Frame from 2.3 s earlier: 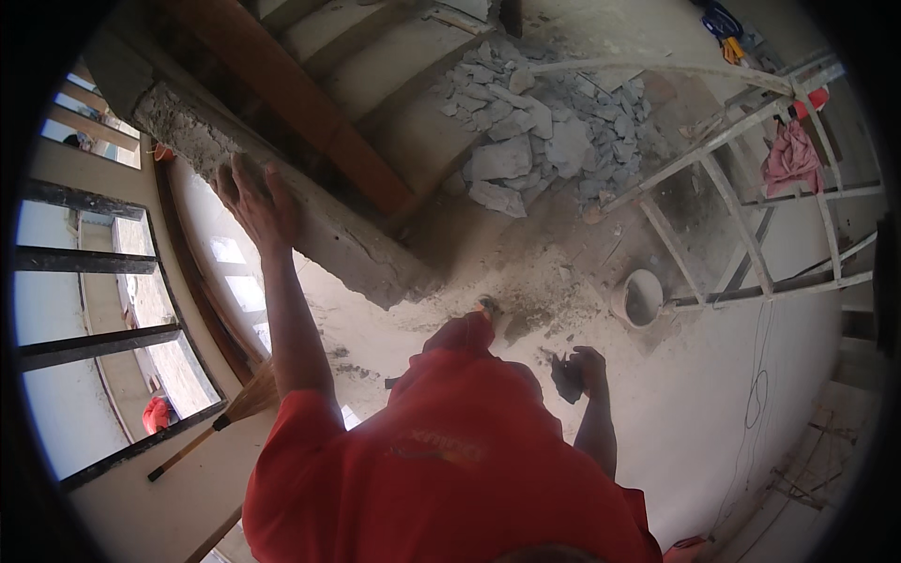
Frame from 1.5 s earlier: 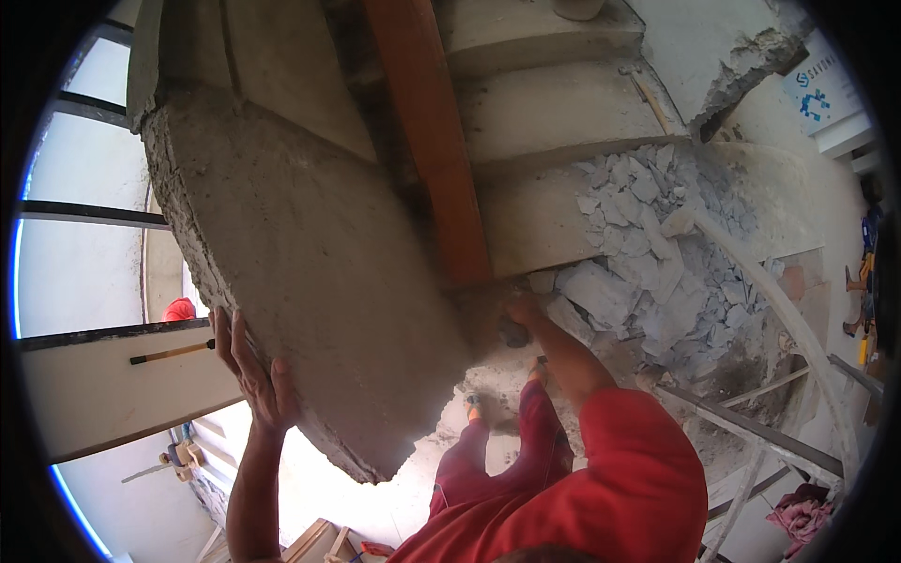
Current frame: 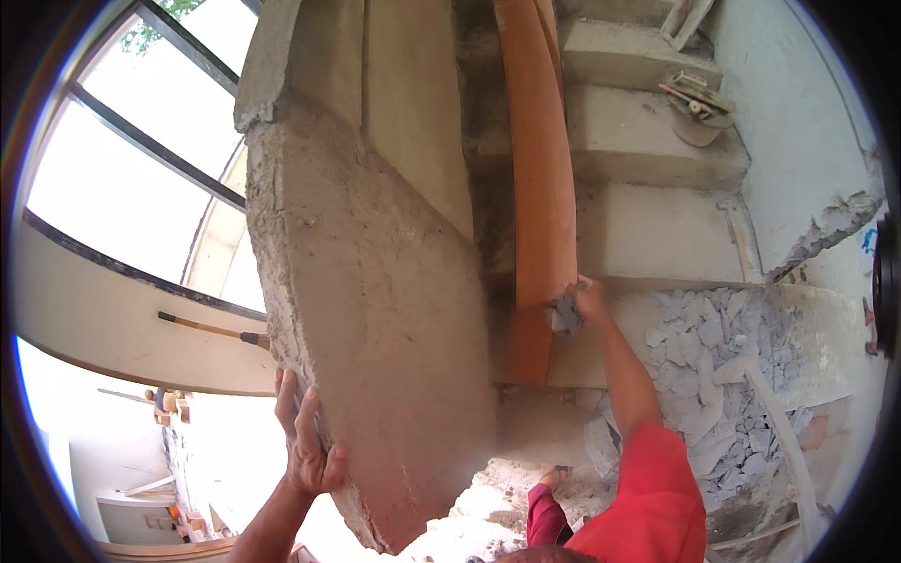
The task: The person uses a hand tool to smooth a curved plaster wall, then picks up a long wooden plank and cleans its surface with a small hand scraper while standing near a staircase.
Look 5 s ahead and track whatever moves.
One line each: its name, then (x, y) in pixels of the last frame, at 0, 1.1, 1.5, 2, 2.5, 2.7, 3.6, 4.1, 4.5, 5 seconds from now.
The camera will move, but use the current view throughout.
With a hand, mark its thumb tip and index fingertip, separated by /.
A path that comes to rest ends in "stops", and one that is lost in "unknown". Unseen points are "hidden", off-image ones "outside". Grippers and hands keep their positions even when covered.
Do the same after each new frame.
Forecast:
long plank, orange wood on one side and black on the other: (538, 127) (545, 279) (502, 329) (520, 362) (527, 390) (521, 397) (517, 469) (380, 440) (204, 402) (146, 356)
crumpled grey rag: (566, 314) outside outside (557, 490) (582, 341) (575, 352) outside outside outside (261, 459)
left hand: (340, 447)/(309, 388) (479, 561)/(521, 525) outside/(451, 535) outside outside outside outside outside/(354, 551) (129, 486)/(123, 461) (75, 340)/(82, 319)
right hand: (563, 285)/(563, 282) outside outside (560, 458)/(548, 437) (520, 306)/(554, 276) (520, 337)/(544, 325) outside outside (234, 552)/(241, 549) (211, 471)/(217, 469)

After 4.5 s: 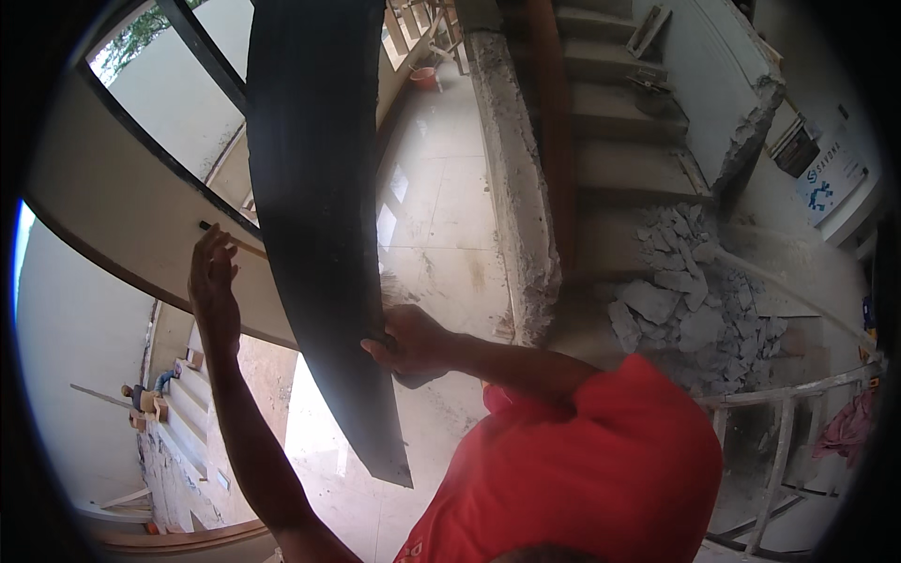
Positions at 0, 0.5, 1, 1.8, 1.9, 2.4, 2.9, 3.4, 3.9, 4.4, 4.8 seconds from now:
long plank, orange wood on one side and black on the other: (318, 225) (235, 182) (247, 118) (302, 89) (308, 84) (305, 86) (321, 83) (324, 80) (324, 76) stops
crumpled grey rag: (477, 309) (398, 253) (355, 223) (355, 97) (342, 90) (324, 88) (336, 91) (338, 90) (351, 86) (355, 85) (358, 82)
left hand: (214, 252)/(216, 229) (189, 121)/(194, 120) (228, 107)/(228, 113) (290, 101)/(290, 110) (294, 96)/(295, 104) (300, 101)/(299, 106) (317, 103)/(314, 105) (321, 99)/(317, 100) (306, 85)/(309, 91) (308, 86)/(310, 92) (313, 84)/(315, 91)
right hand: (365, 348)/(376, 342) (313, 292)/(322, 290) (323, 217)/(326, 213) (342, 85)/(345, 89) (330, 78)/(331, 84) (313, 84)/(321, 85) (325, 89)/(329, 91) (328, 86)/(331, 88) (332, 85)/(332, 89) (334, 87)/(333, 91) (341, 83)/(339, 87)

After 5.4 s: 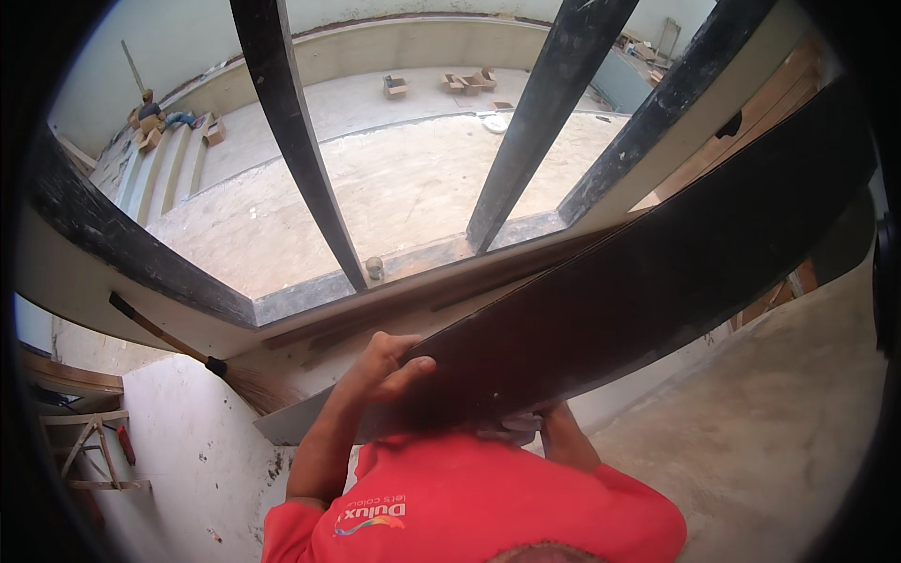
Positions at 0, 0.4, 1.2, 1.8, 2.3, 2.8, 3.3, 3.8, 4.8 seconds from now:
long plank, orange wood on one side and black on the other: (542, 338) (562, 300) (621, 251) (661, 216) (663, 161) (695, 183) (688, 180) (697, 165) (715, 194)
crumpled grey rag: (512, 426) (523, 405) (604, 339) (659, 282) (675, 254) (694, 255) (689, 228) (689, 255) (796, 165)
left hand: (435, 363)/(430, 357) (476, 321)/(473, 321) (577, 248)/(550, 264) (627, 203)/(609, 221) (633, 186)/(622, 202) (705, 215)/(705, 185) (705, 202)/(699, 199) (706, 203)/(701, 204) (699, 226)/(707, 209)
right hand: (513, 367)/(504, 360) (512, 358)/(503, 349) (597, 297)/(592, 284) (650, 253)/(647, 245) (671, 218)/(660, 214) (687, 224)/(678, 218) (687, 229)/(683, 225) (683, 233)/(682, 234) (810, 163)/(809, 167)

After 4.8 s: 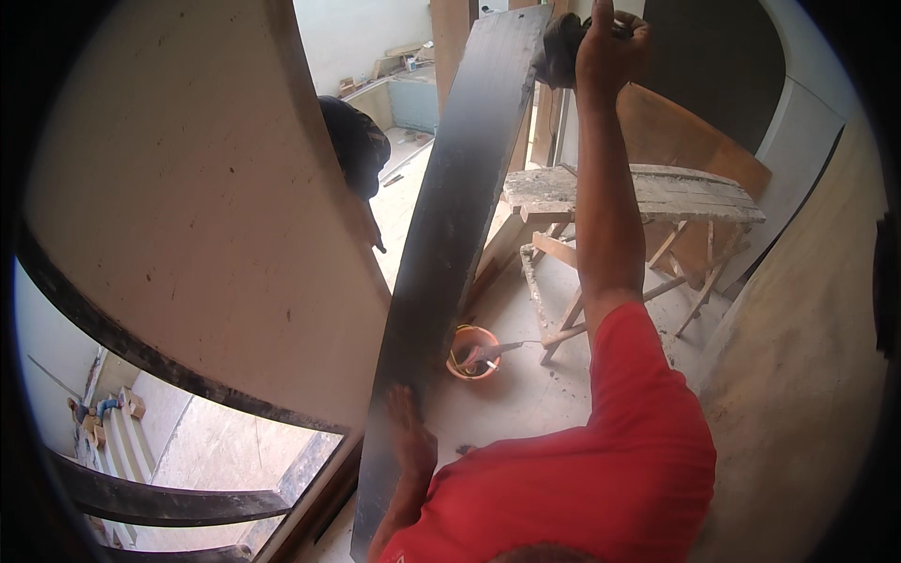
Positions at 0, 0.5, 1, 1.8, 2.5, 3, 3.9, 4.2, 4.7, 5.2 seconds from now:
long plank, orange wood on one side and black on the other: (425, 317) (426, 321) (439, 325) (438, 300) (356, 403) (330, 447) (314, 417) (281, 452) (239, 473) (163, 471)
crumpled grey rag: (560, 51) (512, 141) (491, 252) (482, 201) (398, 382) (443, 186) (404, 244) (280, 344) (329, 475) (373, 408)
left hand: (413, 425)/(403, 390) (416, 426)/(415, 393) (425, 424)/(427, 392) (423, 417)/(422, 386) (344, 429)/(307, 401) (318, 437)/(310, 417) (275, 358)/(255, 343) (162, 323)/(171, 312) (81, 375)/(103, 347) unknown
right hand: (589, 3)/(600, 19) (483, 102)/(488, 91) (480, 214)/(492, 212) (514, 160)/(506, 175) (403, 343)/(412, 348) (441, 137)/(485, 112) (427, 190)/(452, 173) (274, 309)/(297, 282) (316, 475)/(325, 451) (355, 386)/(362, 376)

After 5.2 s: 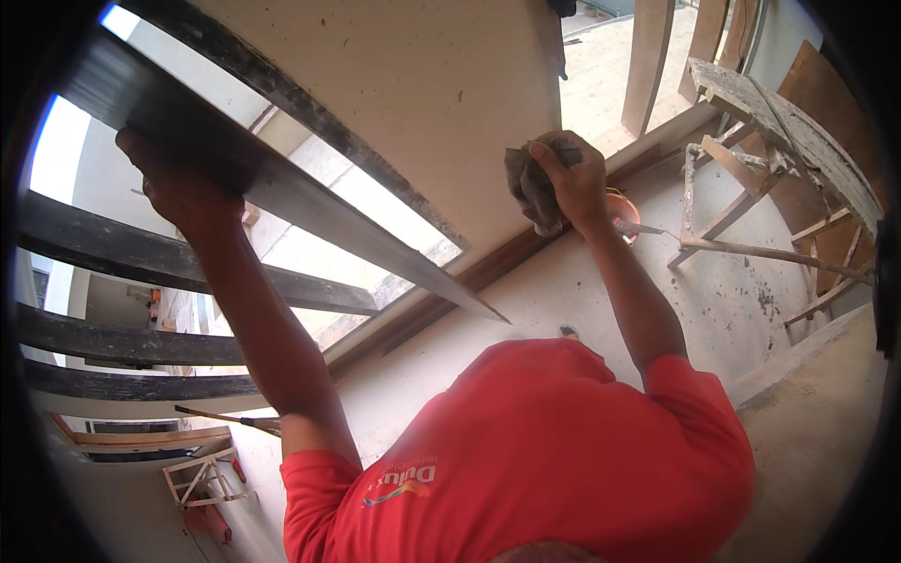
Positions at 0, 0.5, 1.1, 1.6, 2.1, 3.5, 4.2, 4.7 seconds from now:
long plank, orange wood on one side and black on the other: (275, 186) (249, 306) (269, 297) (274, 289) (280, 283) (280, 285) (284, 276) (295, 277)
crumpled grey rag: (535, 187) (273, 239) (363, 280) (395, 316) (407, 304) (403, 288) (413, 287) (514, 301)
left hand: (132, 141)/(182, 119) (192, 250)/(214, 258) (202, 256)/(222, 261) (199, 246)/(222, 250) (198, 238)/(225, 241) (199, 242)/(228, 242) (201, 236)/(231, 240) (196, 244)/(222, 243)
right hand: (526, 156)/(534, 154) (261, 260)/(258, 205) (369, 289)/(357, 279) (404, 324)/(398, 316) (409, 306)/(403, 296) (402, 302)/(400, 293) (422, 314)/(415, 305) (512, 297)/(509, 295)

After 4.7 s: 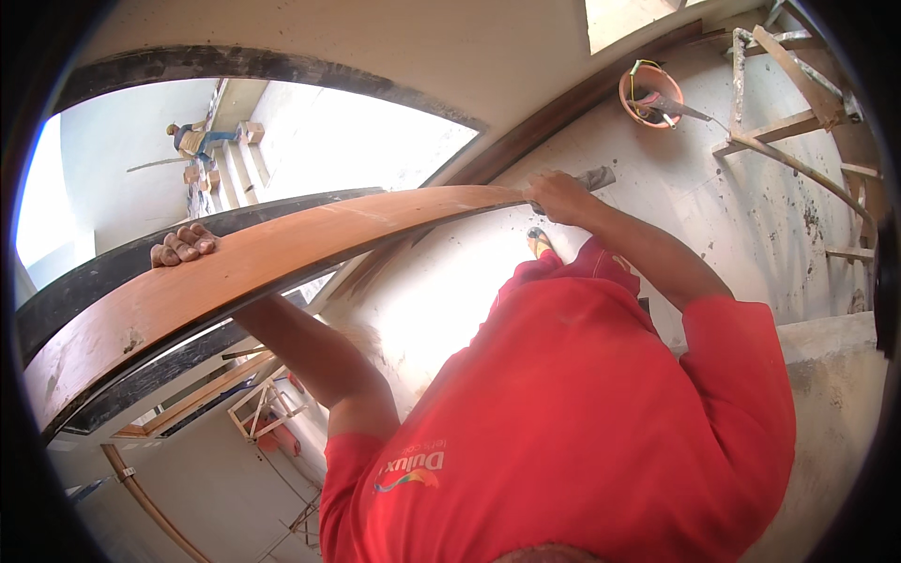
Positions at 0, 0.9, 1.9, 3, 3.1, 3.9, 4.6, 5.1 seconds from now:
long plank, orange wood on one side and black on the other: (268, 253) (286, 245) (270, 268) (285, 306) (282, 308) (282, 301) (298, 290) (292, 292)
crumpled grey rag: (539, 205) (474, 202) (400, 217) (379, 264) (404, 259) (359, 250) (492, 195) (505, 186)
left hand: (155, 275)/(177, 262) (139, 315)/(164, 281) (150, 343)/(174, 306) (209, 361)/(211, 337) (203, 368)/(205, 341) (164, 372)/(166, 373) (114, 411)/(122, 399) (103, 423)/(115, 418)
right hand: (536, 201)/(532, 198) (464, 230)/(462, 193) (399, 230)/(393, 200) (393, 258)/(391, 244) (407, 253)/(407, 240) (372, 257)/(357, 238) (483, 213)/(480, 199) (498, 201)/(497, 190)

